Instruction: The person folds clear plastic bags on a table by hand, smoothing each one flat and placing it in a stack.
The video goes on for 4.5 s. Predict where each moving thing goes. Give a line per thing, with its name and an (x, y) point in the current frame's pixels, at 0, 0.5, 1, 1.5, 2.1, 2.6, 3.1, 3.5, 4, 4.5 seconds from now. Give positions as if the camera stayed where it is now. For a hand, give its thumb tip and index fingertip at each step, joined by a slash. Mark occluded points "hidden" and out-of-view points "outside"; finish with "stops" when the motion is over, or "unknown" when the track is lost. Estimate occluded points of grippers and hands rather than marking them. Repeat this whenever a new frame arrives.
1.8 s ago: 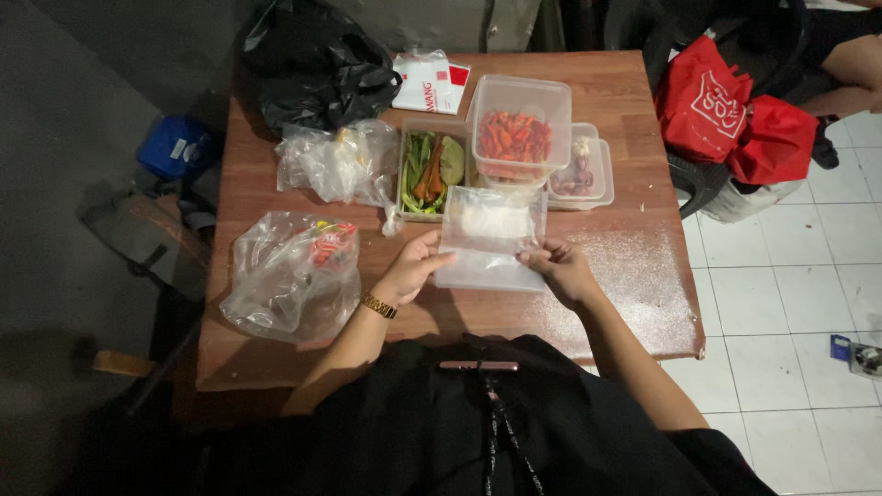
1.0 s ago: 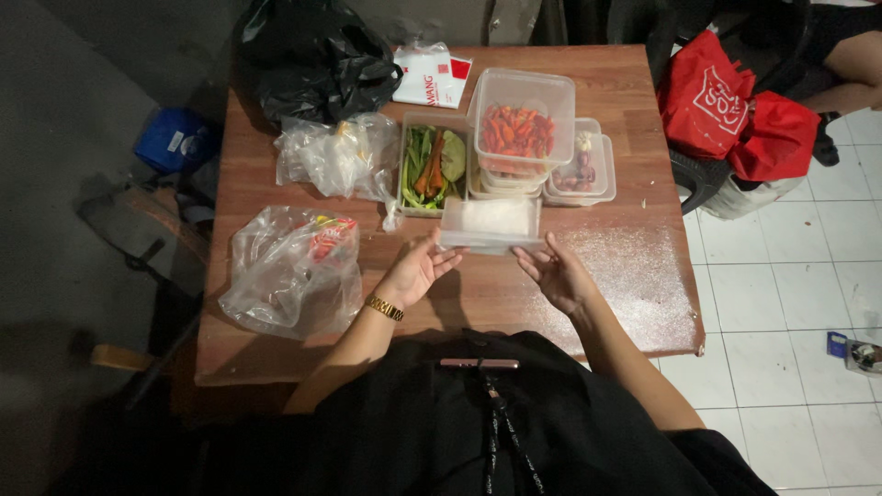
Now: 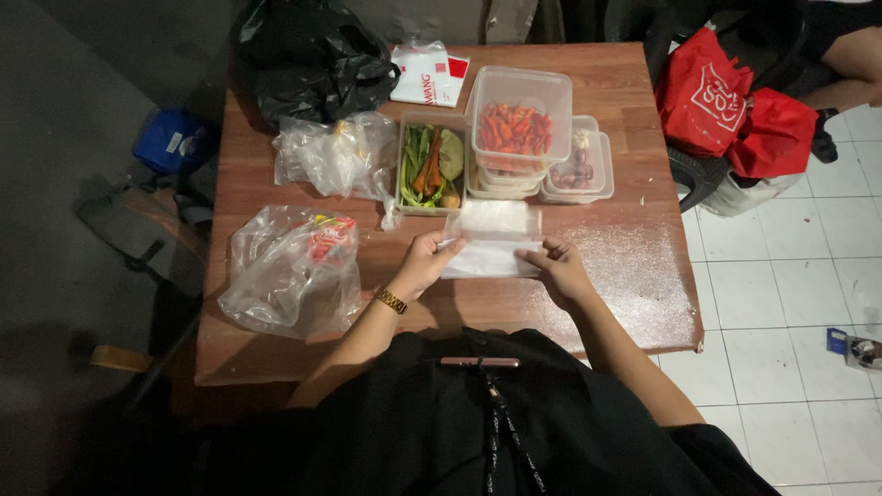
clear plastic bag: (492, 251) (495, 259) (498, 252) (496, 217) (495, 213) (492, 213) (488, 215) (496, 214) stops
clear plastic bag: (332, 160) (332, 160) (332, 160) (332, 160) (332, 160) (332, 160) (332, 160) (325, 154) (399, 194) (441, 223)
left hand: (463, 243)/(469, 237) (447, 250)/(456, 256) (451, 256)/(455, 252) (489, 267)/(485, 248) (504, 258)/(500, 216) (506, 257)/(500, 213) (489, 261)/(491, 249) (350, 170)/(315, 132) (391, 185)/(374, 180) (383, 205)/(391, 194)
right hand: (523, 250)/(521, 243) (537, 255)/(533, 251) (537, 256)/(534, 256) (517, 214)/(523, 216) (501, 230)/(503, 204) (494, 237)/(501, 207) (497, 237)/(507, 213) (507, 269)/(506, 245) (503, 270)/(502, 260) (526, 243)/(520, 242)

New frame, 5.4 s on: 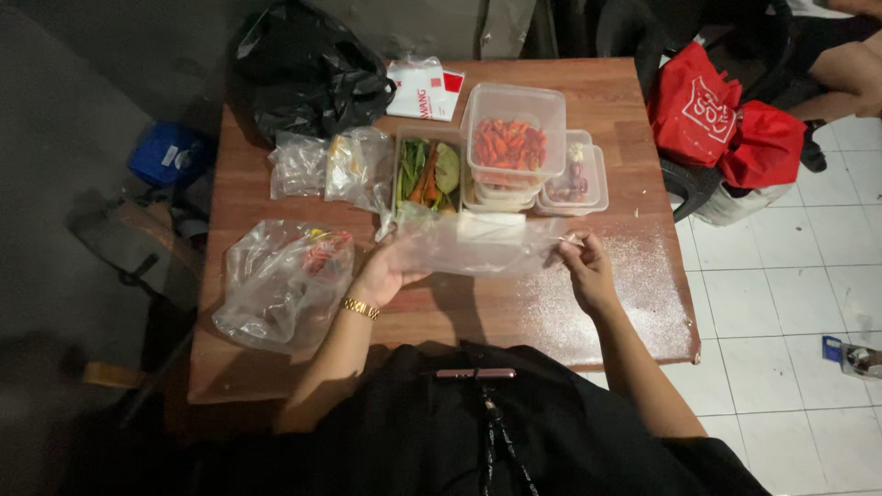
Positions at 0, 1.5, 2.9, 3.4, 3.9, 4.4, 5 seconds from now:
clear plastic bag: (475, 245) (494, 273) (481, 240) (479, 282) (479, 266) (476, 278) (481, 233)
left hand: (396, 230)/(419, 226) (422, 237)/(428, 235) (412, 245)/(411, 243) (461, 262)/(459, 254) (440, 240)/(444, 239) (470, 276)/(452, 275) (395, 231)/(400, 234)
right hand: (559, 248)/(561, 246) (570, 245)/(559, 248) (559, 270)/(562, 269) (513, 236)/(510, 234) (529, 237)/(523, 237) (517, 243)/(511, 241) (575, 201)/(565, 202)

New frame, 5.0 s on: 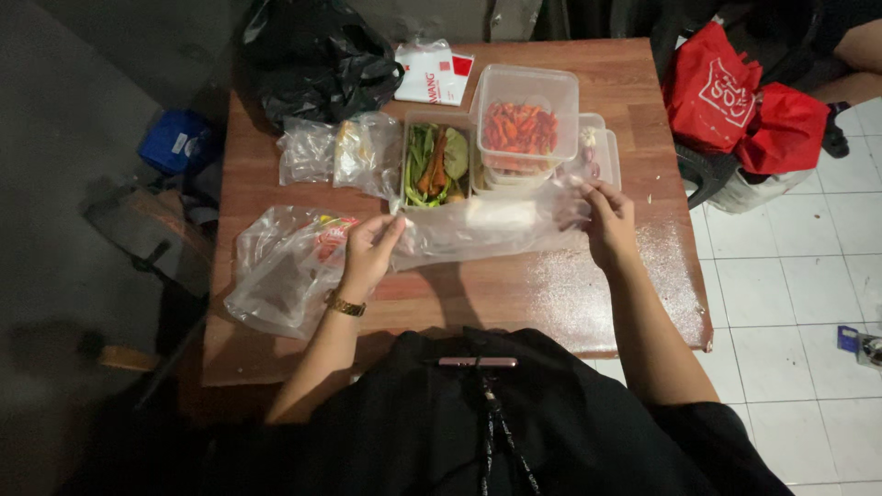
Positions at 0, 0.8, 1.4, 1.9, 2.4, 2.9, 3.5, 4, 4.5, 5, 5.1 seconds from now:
clear plastic bag: (489, 223) (484, 222) (491, 219) (494, 137) (487, 190) (490, 227) (489, 232) (487, 213) (481, 219) (484, 242) (484, 247)
left hand: (401, 222)/(407, 225) (410, 229)/(411, 224) (409, 221)/(409, 221) (440, 214)/(445, 219) (447, 242)/(456, 235) (458, 265)/(431, 216) (449, 284)/(467, 266) (442, 268)/(445, 270) (458, 270)/(462, 247) (460, 292)/(462, 267) (456, 293)/(460, 265)
right hand: (587, 190)/(577, 191) (575, 211)/(563, 216) (589, 207)/(589, 221) (569, 168)/(562, 169) (521, 266)/(520, 250) (524, 263)/(517, 249) (526, 276)/(520, 267) (528, 277)/(523, 277) (529, 280)/(521, 270) (521, 279)/(530, 243) (519, 283)/(524, 246)

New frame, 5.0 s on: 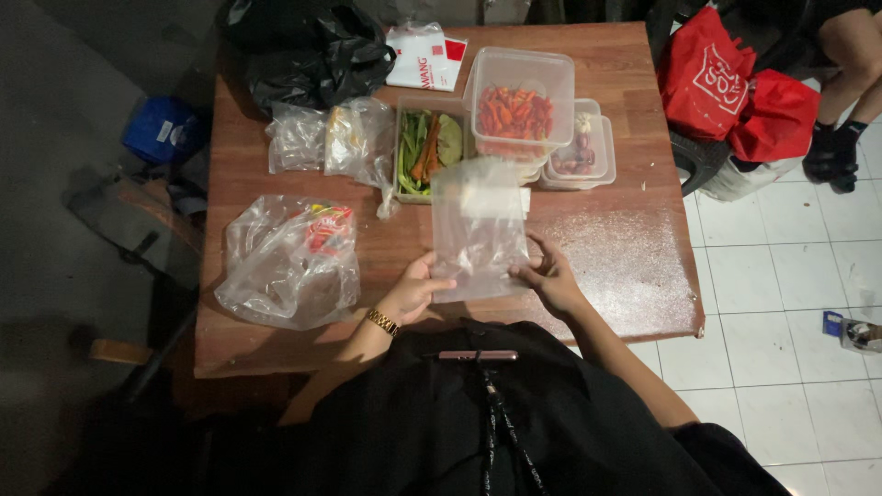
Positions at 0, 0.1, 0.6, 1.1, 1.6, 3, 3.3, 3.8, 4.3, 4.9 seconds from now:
clear plastic bag: (480, 231) (480, 237) (464, 243) (456, 229) (473, 263) (488, 229) (482, 230) (460, 223) (470, 227) (476, 230)
left hand: (455, 282)/(457, 257) (451, 283)/(455, 254) (367, 198)/(414, 190) (461, 271)/(461, 235) (454, 296)/(435, 240) (443, 239)/(453, 245) (453, 249)/(454, 252) (448, 246)/(430, 214) (451, 257)/(441, 207) (450, 260)/(454, 244)
right hand: (517, 269)/(525, 233) (515, 272)/(519, 236) (541, 240)/(542, 244) (505, 275)/(495, 274) (514, 285)/(520, 249) (523, 252)/(512, 255) (519, 258)/(513, 258) (522, 261)/(530, 243) (515, 263)/(525, 240) (522, 270)/(515, 235)

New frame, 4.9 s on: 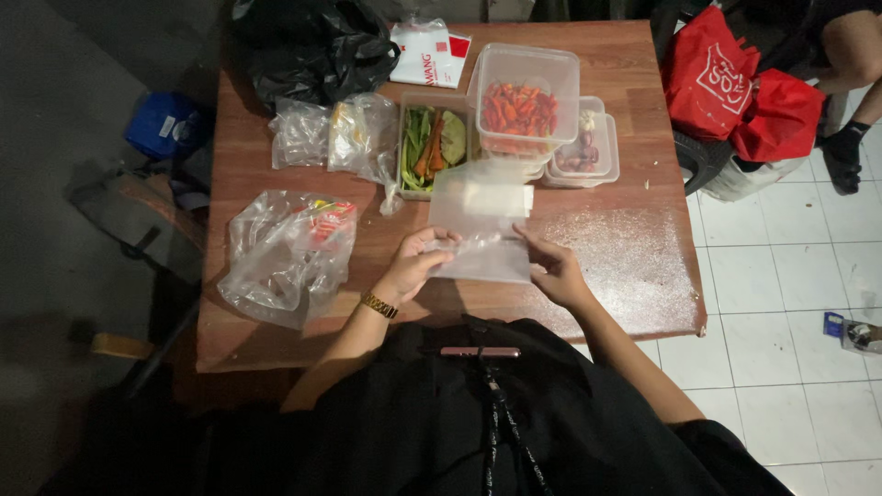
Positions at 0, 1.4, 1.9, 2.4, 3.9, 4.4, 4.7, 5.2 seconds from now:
clear plastic bag: (478, 227) (480, 226) (479, 233) (482, 239) (491, 224) (482, 233) (483, 242) (489, 256)
left hand: (452, 257)/(456, 241) (450, 242)/(453, 245) (449, 243)/(437, 232) (454, 251)/(464, 238) (451, 241)/(449, 240) (453, 233)/(466, 225) (459, 237)/(467, 219) (455, 245)/(466, 236)
right hand: (523, 267)/(516, 232) (529, 246)/(528, 250) (523, 254)/(543, 258) (526, 255)/(520, 244) (531, 247)/(528, 247) (529, 247)/(525, 247) (533, 241)/(533, 234) (528, 251)/(521, 244)

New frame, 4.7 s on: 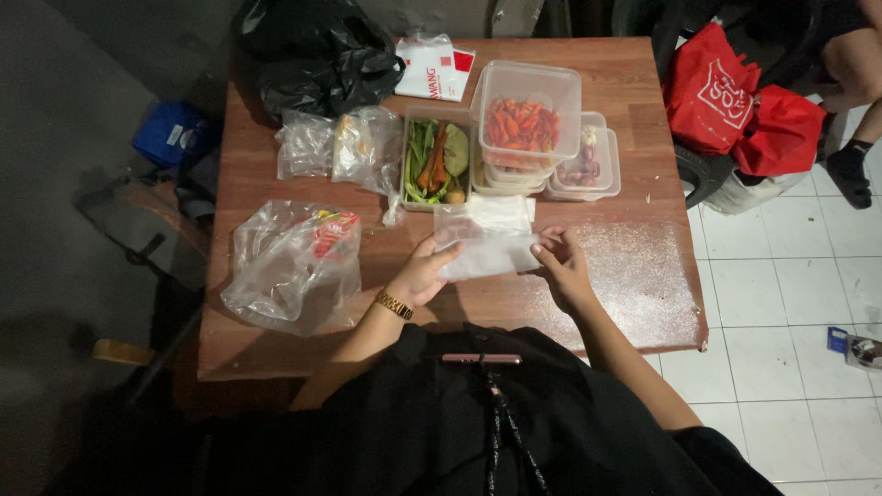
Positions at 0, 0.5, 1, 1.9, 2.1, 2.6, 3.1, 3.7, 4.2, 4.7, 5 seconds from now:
clear plastic bag: (485, 248) (491, 262) (489, 268) (497, 216) (502, 215) (497, 210) (489, 208) (497, 208) stops
small crumpled clear plastic bag: (391, 209) (391, 209) (391, 209) (391, 209) (391, 209) (391, 209) (391, 209) (383, 202) (449, 237) (476, 261) (477, 281)
left hand: (461, 243)/(470, 226) (458, 251)/(469, 242) (461, 263)/(461, 253) (501, 260)/(500, 236) (510, 250)/(510, 213) (505, 259)/(502, 220) (499, 260)/(500, 227) (395, 203)/(381, 196) (443, 239)/(441, 234) (467, 288)/(466, 276) (476, 296)/(469, 298)
right hand: (535, 248)/(535, 241) (530, 258)/(523, 251) (530, 265)/(525, 266) (523, 215)/(524, 212) (522, 220)/(533, 211) (506, 242)/(505, 212) (502, 238)/(503, 213) (502, 251)/(500, 241) (470, 262)/(469, 244) (480, 280)/(480, 273) (489, 275)/(491, 279)

